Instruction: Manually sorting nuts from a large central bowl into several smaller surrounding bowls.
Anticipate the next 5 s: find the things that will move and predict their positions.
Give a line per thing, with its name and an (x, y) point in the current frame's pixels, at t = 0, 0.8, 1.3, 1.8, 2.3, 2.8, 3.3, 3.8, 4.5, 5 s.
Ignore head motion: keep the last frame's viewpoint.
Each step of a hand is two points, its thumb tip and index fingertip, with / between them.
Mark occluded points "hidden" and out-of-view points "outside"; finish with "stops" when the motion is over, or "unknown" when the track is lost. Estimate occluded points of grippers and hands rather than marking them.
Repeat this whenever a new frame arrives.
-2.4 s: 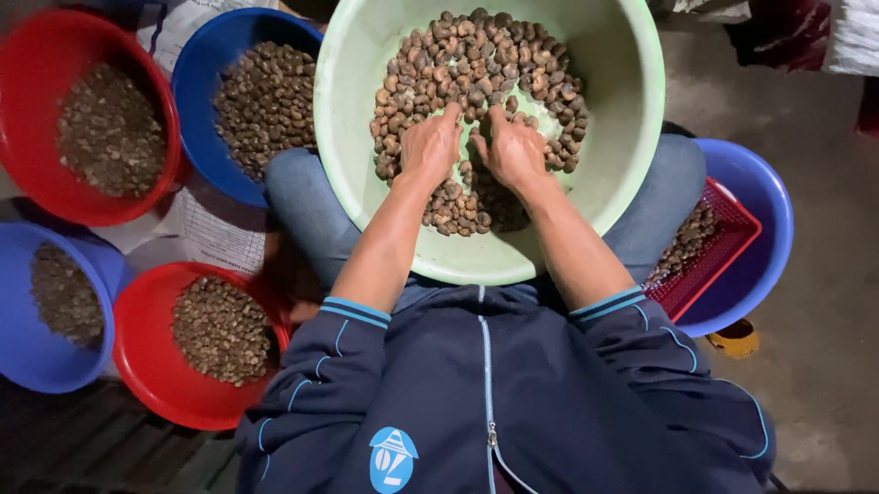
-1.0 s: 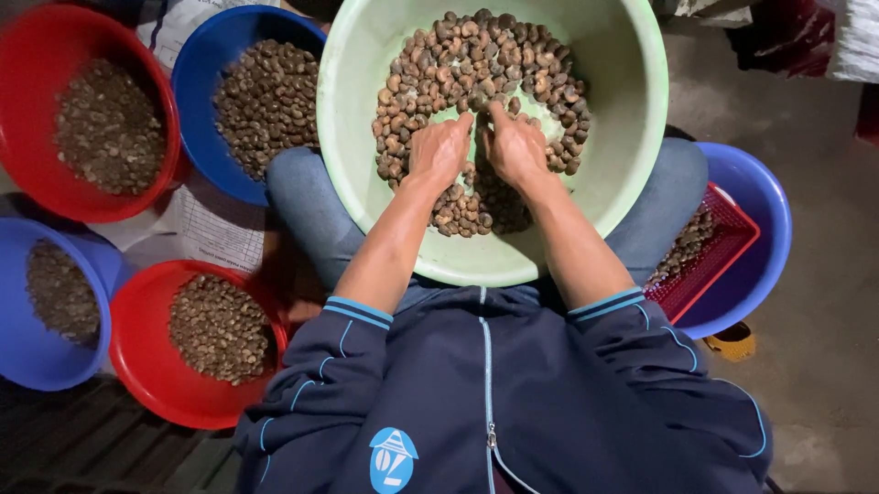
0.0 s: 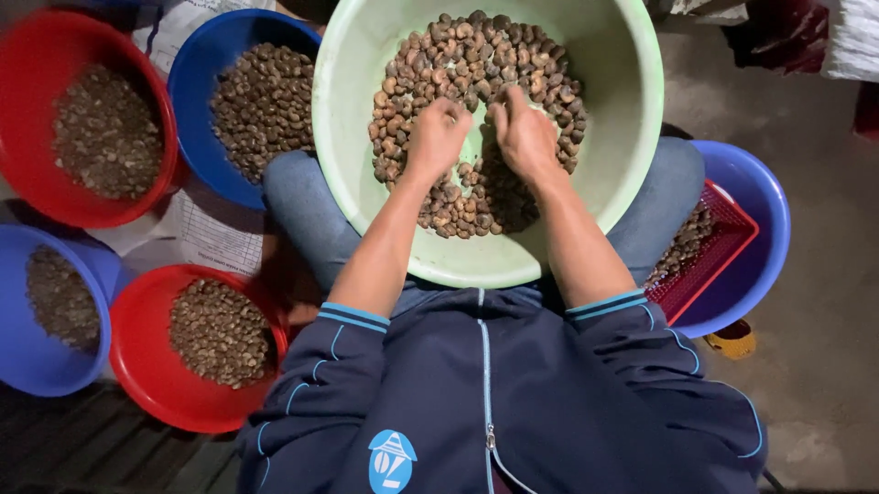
handful of brown nuts: hidden (528, 111) (552, 114) hidden hidden hidden (542, 109) (528, 125) (530, 121) (531, 118)
left hand: (461, 120)/(462, 119) (451, 99)/(461, 91) (484, 142)/(487, 130) (480, 145)/(479, 138) (470, 138)/(461, 116) (466, 141)/(464, 119) (447, 89)/(459, 100) (470, 105)/(476, 109) (443, 122)/(439, 119) (439, 128)/(435, 125)
right hand: (495, 104)/(503, 99) (532, 65)/(519, 73) (573, 55)/(557, 84) (508, 127)/(523, 116) (504, 131)/(517, 117) (504, 133)/(516, 116) (560, 73)/(533, 77) (528, 78)/(522, 100) (517, 107)/(519, 113) (534, 82)/(521, 88)

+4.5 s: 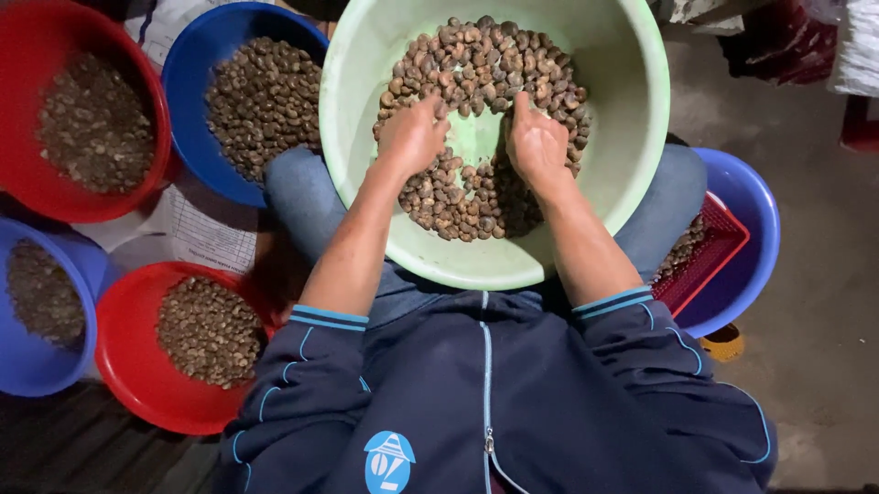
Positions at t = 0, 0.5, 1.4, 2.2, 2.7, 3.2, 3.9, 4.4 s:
handful of brown nuts: (530, 121) (532, 118) (486, 147) (704, 257) hidden hidden hidden hidden
left hand: (443, 121)/(439, 119) (439, 128)/(434, 124) (484, 120)/(477, 114) (424, 194)/(417, 153) (417, 152)/(415, 143) (402, 122)/(401, 110) (413, 126)/(422, 123) (420, 132)/(423, 112)
right hand: (517, 108)/(518, 114) (535, 82)/(522, 88) (491, 88)/(484, 124) (743, 247)/(727, 247) (765, 180)/(775, 162) (424, 209)/(398, 179) (485, 183)/(482, 143) (459, 142)/(458, 136)

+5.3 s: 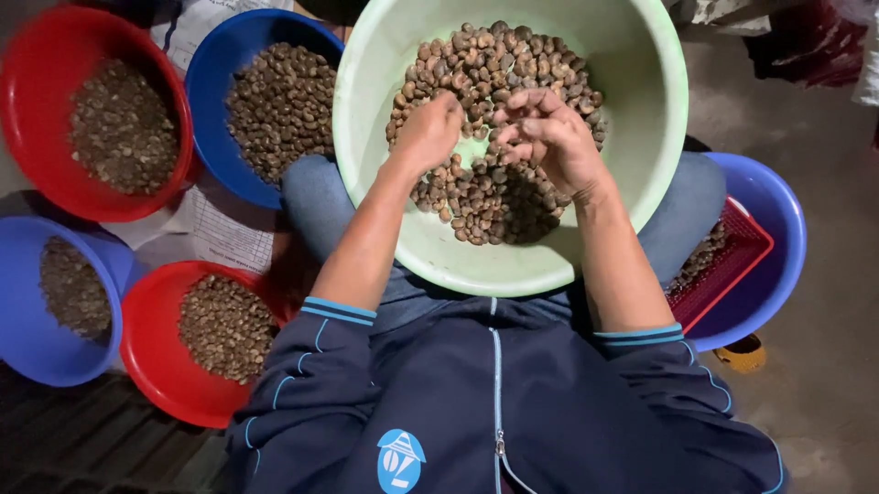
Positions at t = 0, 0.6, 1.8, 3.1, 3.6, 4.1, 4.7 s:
left hand: (453, 113)/(455, 117) (454, 127)/(448, 118) (427, 69)/(446, 87) (448, 84)/(452, 97) (456, 116)/(450, 108) (469, 105)/(460, 105) (446, 76)/(450, 86)
right hand: (523, 121)/(511, 103) (473, 146)/(479, 130) (485, 135)/(499, 127) (491, 146)/(506, 132) (494, 150)/(508, 133) (491, 124)/(499, 133) (474, 122)/(480, 115)

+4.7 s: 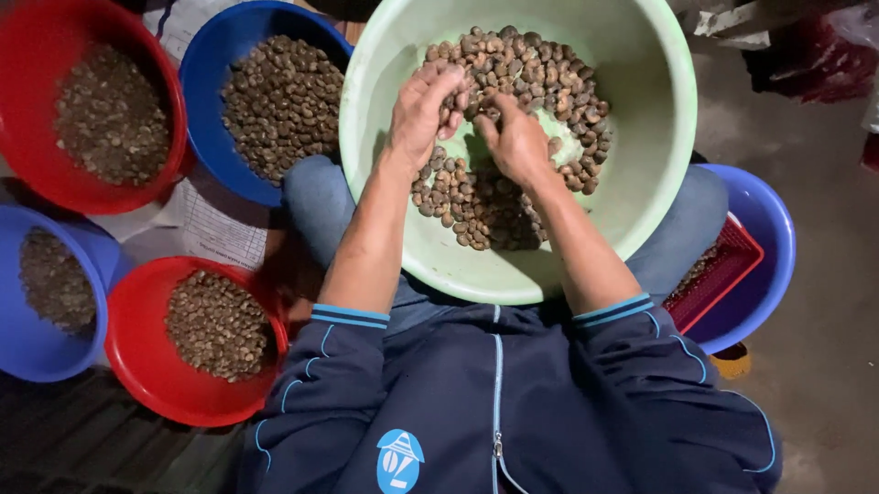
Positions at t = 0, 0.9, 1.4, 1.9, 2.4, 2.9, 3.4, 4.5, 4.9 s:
handful of brown nuts: (450, 104) hidden hidden (458, 109) (470, 124) (482, 139) (582, 142) hidden hidden
left hand: (458, 76)/(462, 86) (474, 143)/(475, 129) (487, 108)/(486, 99) (465, 77)/(470, 89) (463, 79)/(466, 92) (479, 95)/(488, 100) (440, 82)/(451, 90) (441, 134)/(436, 132) (434, 142)/(428, 140)
right hand: (481, 123)/(487, 117) (489, 156)/(500, 137) (497, 148)/(506, 162) (513, 102)/(508, 95) (481, 119)/(487, 142) (488, 108)/(478, 123) (601, 94)/(582, 110) (739, 182)/(767, 164) (481, 230)/(485, 203)

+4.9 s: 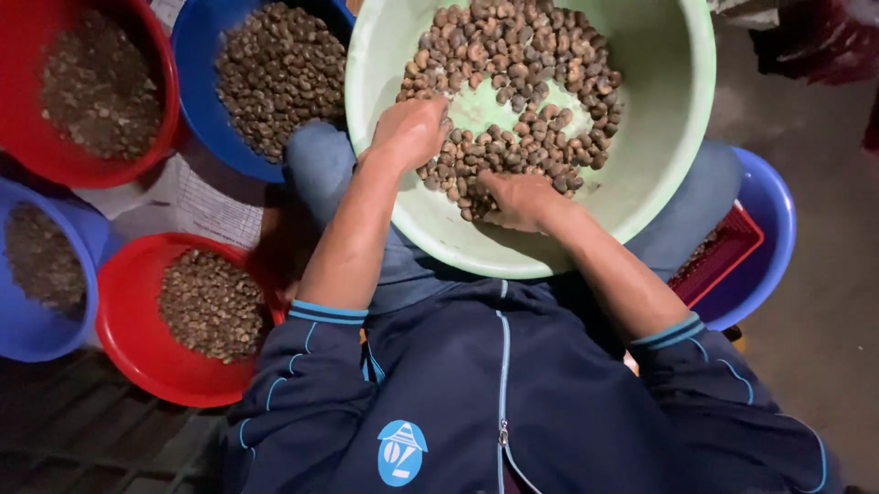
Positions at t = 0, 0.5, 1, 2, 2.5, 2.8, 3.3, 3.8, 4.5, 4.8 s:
left hand: (443, 121)/(437, 119) (459, 126)/(466, 115) (461, 126)/(471, 124) (481, 126)/(482, 110) (494, 88)/(500, 96) (486, 63)/(497, 77) (480, 130)/(478, 120) (483, 131)/(474, 113) (481, 97)/(475, 95) (470, 119)/(459, 96)
right hand: (489, 215)/(494, 187) (536, 204)/(558, 175) (509, 141)/(520, 115) (520, 126)/(538, 99) (539, 99)/(530, 112) (547, 86)/(535, 112) (508, 142)/(511, 133) (499, 157)/(508, 148) (504, 161)/(511, 149) (499, 148)/(508, 145)

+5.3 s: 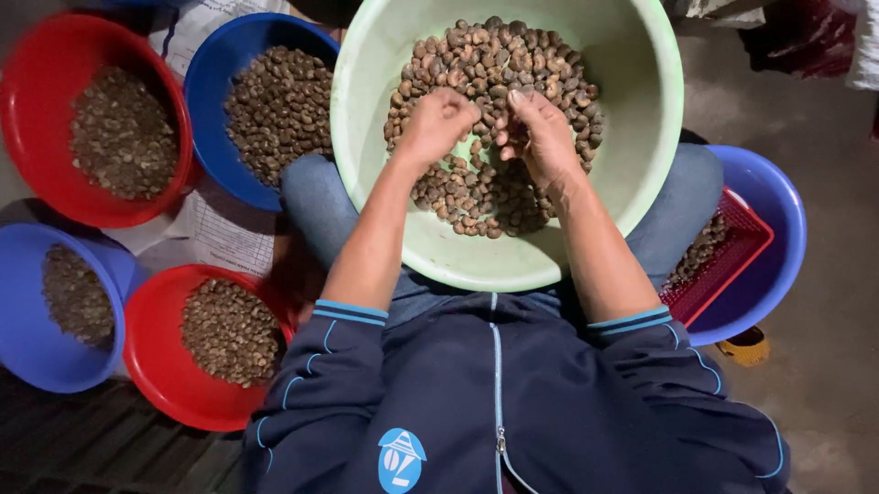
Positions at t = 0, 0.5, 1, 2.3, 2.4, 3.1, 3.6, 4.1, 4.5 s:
handful of brown nuts: (518, 133) (529, 131) (539, 129) (505, 138) (503, 139) (490, 138) (502, 145) (747, 225) (692, 284)
left hand: (476, 111)/(467, 111) (472, 95)/(468, 110) (465, 128)/(461, 103) (454, 113)/(446, 104) (456, 119)/(448, 105) (504, 135)/(495, 125) (479, 107)/(472, 93) (491, 158)/(488, 152) (481, 190)/(488, 172)
right hand: (514, 93)/(513, 110) (491, 144)/(500, 140) (538, 95)/(529, 102) (480, 129)/(485, 141) (495, 111)/(490, 119) (503, 99)/(468, 119) (509, 109)/(498, 122) (795, 204)/(764, 201) (722, 270)/(720, 283)

